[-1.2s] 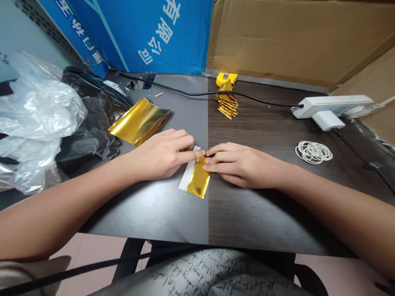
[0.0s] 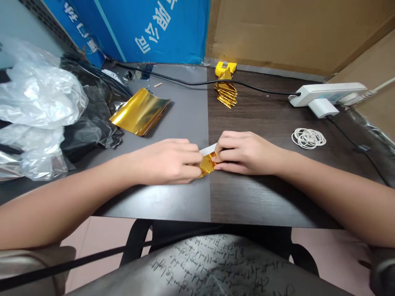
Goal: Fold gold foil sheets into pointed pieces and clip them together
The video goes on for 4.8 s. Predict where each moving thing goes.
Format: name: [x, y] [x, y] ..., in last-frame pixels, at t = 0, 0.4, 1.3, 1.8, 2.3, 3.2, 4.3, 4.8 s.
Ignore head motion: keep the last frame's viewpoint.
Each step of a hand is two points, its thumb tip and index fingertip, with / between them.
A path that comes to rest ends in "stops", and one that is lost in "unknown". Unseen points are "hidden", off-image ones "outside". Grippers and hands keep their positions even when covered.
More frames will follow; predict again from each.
folded gold foil sheet with white edge: [208, 161] [203, 157] [202, 155] [202, 154] [201, 153] stops
left hand: [199, 174]/[190, 176] [196, 166]/[194, 167] [197, 156]/[187, 156] [195, 155]/[187, 158] [197, 153]/[186, 157] [196, 151]/[187, 155] [198, 154]/[180, 159] [197, 174]/[199, 158]
right hand: [216, 168]/[218, 165] [213, 162]/[209, 168] [202, 161]/[213, 167] [204, 159]/[213, 166] [204, 158]/[215, 165] [205, 156]/[214, 165] [204, 156]/[209, 164] [203, 156]/[209, 164]

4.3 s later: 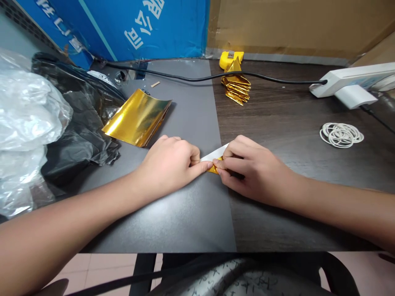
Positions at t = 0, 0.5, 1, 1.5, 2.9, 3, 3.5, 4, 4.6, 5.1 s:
folded gold foil sheet with white edge: [216, 162] [219, 161] [222, 162] [221, 163] [212, 186] [218, 169] [220, 163] [220, 162] stops
left hand: [211, 164]/[190, 171] [216, 193]/[214, 170] [216, 188]/[210, 173] [213, 188]/[212, 174] [231, 227]/[212, 228] [229, 207]/[216, 204] [223, 184]/[217, 181] [222, 179]/[216, 177] [217, 175]/[212, 175] [217, 170]/[211, 170]
right hand: [220, 167]/[226, 176] [219, 167]/[226, 176] [239, 173]/[224, 182] [242, 172]/[228, 184] [232, 221]/[234, 213] [230, 199]/[232, 194] [237, 193]/[225, 189] [238, 192]/[223, 189] [237, 192]/[219, 188] [237, 193]/[218, 188]

